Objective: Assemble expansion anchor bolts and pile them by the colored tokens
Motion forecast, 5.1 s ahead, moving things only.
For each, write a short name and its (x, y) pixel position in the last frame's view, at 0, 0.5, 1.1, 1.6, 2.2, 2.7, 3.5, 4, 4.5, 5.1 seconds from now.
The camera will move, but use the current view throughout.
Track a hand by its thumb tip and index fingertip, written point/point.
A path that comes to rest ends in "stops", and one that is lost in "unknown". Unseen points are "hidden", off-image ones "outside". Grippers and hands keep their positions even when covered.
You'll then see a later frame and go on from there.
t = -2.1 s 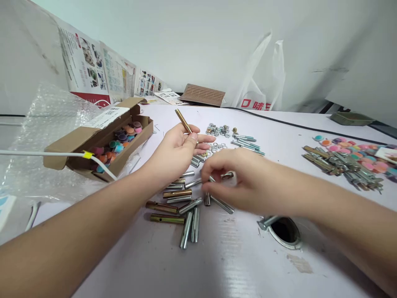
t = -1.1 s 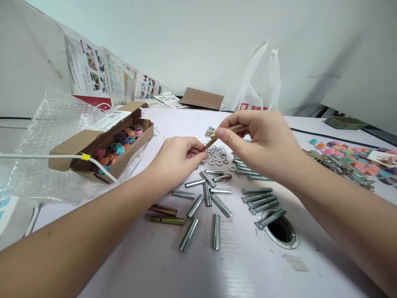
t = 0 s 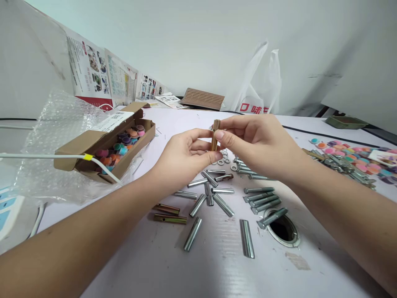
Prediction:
brass anchor bolt: (215, 141) (204, 132) (200, 136) (199, 148) (205, 152) (204, 154) (201, 144) (193, 138) (201, 149) (207, 155)
brass expansion sleeve: (215, 135) (204, 131) (201, 138) (200, 149) (205, 155) (203, 156) (201, 148) (193, 140) (202, 153) (206, 159)
silver flat washer: hidden hidden hidden (220, 158) (212, 145) (210, 148) (201, 139) (192, 135) (200, 140) (208, 145)
left hand: (226, 153)/(221, 135) (215, 133)/(214, 137) (217, 147)/(217, 145) (219, 157)/(216, 161) (213, 163)/(204, 171) (210, 161)/(204, 172) (216, 158)/(215, 156) (204, 153)/(203, 148) (200, 126)/(208, 153) (211, 143)/(215, 160)

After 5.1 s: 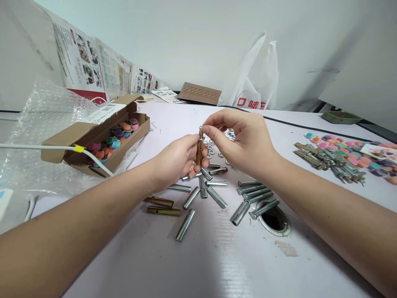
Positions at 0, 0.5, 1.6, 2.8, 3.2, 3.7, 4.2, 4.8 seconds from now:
brass anchor bolt: (200, 148) (196, 146) (197, 136) (196, 138) (198, 137) (199, 139) (201, 135) (199, 132)
brass expansion sleeve: (199, 151) (196, 149) (197, 139) (193, 140) (196, 139) (196, 140) (199, 137) (196, 134)
silver flat washer: (201, 138) (196, 135) (198, 130) (204, 132) (204, 131) (205, 131) (206, 131) (205, 128)
left hand: (204, 136)/(207, 153) (194, 114)/(204, 150) (204, 152)/(208, 151) (196, 148)/(194, 154) (196, 148)/(198, 153) (195, 147)/(194, 155) (195, 146)/(194, 153) (193, 144)/(190, 151)
right hand: (208, 128)/(204, 133) (205, 128)/(199, 130) (204, 126)/(206, 127) (207, 136)/(206, 127) (209, 134)/(202, 126) (208, 137)/(208, 131) (206, 142)/(225, 151) (211, 129)/(206, 131)

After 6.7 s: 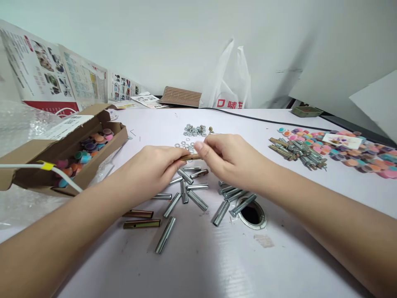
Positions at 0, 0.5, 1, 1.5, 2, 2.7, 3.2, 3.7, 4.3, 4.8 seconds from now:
brass anchor bolt: (191, 156) (278, 125) (297, 143) hidden hidden hidden hidden hidden hidden hidden
brass expansion sleeve: (190, 156) (275, 125) hidden hidden hidden hidden hidden hidden hidden hidden
left hand: (184, 161)/(191, 160) (196, 172)/(198, 158) (194, 170)/(194, 162) (194, 171)/(195, 165) (195, 172)/(196, 166) (194, 173)/(196, 167) (164, 164)/(180, 157) (168, 170)/(188, 159) (161, 151)/(175, 148) unknown
right hand: (194, 148)/(209, 163) (286, 130)/(289, 136) (295, 143)/(308, 150) (296, 134)/(301, 144) (285, 146)/(288, 153) (280, 141)/(286, 146) (269, 152)/(264, 151) (202, 173)/(205, 174) (196, 171)/(196, 172) (231, 151)/(230, 151)

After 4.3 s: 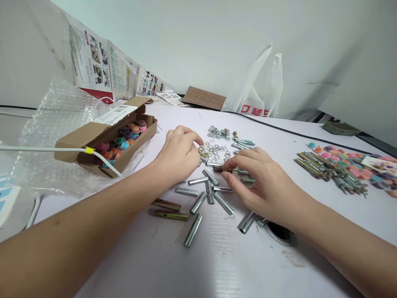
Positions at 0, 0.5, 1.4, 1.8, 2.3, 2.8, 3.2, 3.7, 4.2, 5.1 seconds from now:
yellow brass expansion sleeve: (172, 215) (172, 215) (172, 215) (172, 215) (172, 215) (173, 214) (237, 148) (223, 158) (191, 131) (190, 141)
brass anchor bolt: hidden hidden (250, 160) (253, 160) (214, 125) (162, 100) (205, 140) (199, 133) (192, 125) (195, 139)
right hand: (228, 173)/(225, 174) (258, 158)/(256, 158) (261, 168)/(263, 169) (261, 169)/(262, 170) (224, 127)/(224, 120) (184, 215)/(187, 217) (250, 145)/(249, 144) (230, 158)/(229, 157) (208, 166)/(209, 161) (251, 154)/(255, 153)

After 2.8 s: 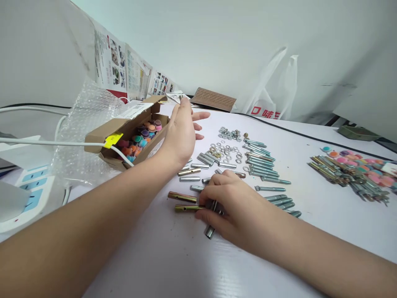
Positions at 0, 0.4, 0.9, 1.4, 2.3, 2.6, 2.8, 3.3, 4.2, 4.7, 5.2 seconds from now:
yellow brass expansion sleeve: (189, 209) (255, 147) (241, 156) (210, 129) (207, 139) (211, 141) (212, 143) (217, 152) (198, 123) (218, 146) (220, 148)
brass expansion sleeve: (182, 197) (182, 197) (182, 197) (182, 197) (182, 197) (182, 197) (182, 197) (182, 197) (192, 192) (278, 145) (267, 158)
brass anchor bolt: (181, 99) (221, 139) (216, 132) (211, 123) (211, 138) (214, 140) (215, 141) (221, 152) (193, 120) (213, 145) (217, 147)
brass anchor bolt: hidden hidden hidden hidden (259, 159) (259, 156) (259, 156) (235, 153) (216, 132) (237, 153) (230, 163)
left hand: (192, 93)/(193, 112) (224, 125)/(219, 152) (246, 136)/(234, 165) (217, 104)/(205, 142) (216, 146)/(196, 147) (220, 144)/(202, 152) (220, 145)/(202, 153) (234, 155)/(211, 164) (217, 125)/(206, 147) (247, 148)/(229, 173) (247, 149)/(228, 176)
right hand: (200, 209)/(202, 212) (268, 144)/(267, 143) (248, 156)/(245, 156) (227, 163)/(227, 158) (265, 154)/(268, 153) (265, 160)/(263, 160) (265, 157)/(268, 163) (237, 154)/(238, 162) (195, 194)/(197, 194) (272, 147)/(258, 149) (257, 164)/(248, 164)

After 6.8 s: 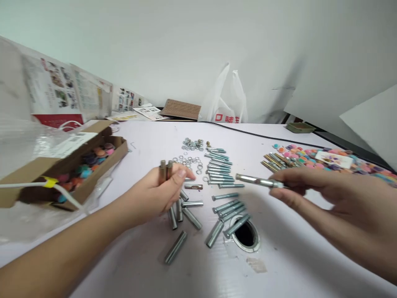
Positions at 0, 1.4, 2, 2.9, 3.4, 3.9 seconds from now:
yellow brass expansion sleeve: (163, 173) (166, 183) (166, 181) (157, 177) (157, 175) (155, 175)
brass expansion sleeve: (169, 172) (172, 178) (170, 177) (164, 171) stops
brass anchor bolt: (163, 167) (169, 181) (168, 178) (158, 174) (158, 171) (156, 170)
brass anchor bolt: (170, 167) (175, 175) (173, 174) (165, 168) (165, 166) (163, 165)
left hand: (188, 170)/(192, 182) (184, 174)/(176, 188) (183, 174)/(174, 189) (179, 167)/(164, 190) stops

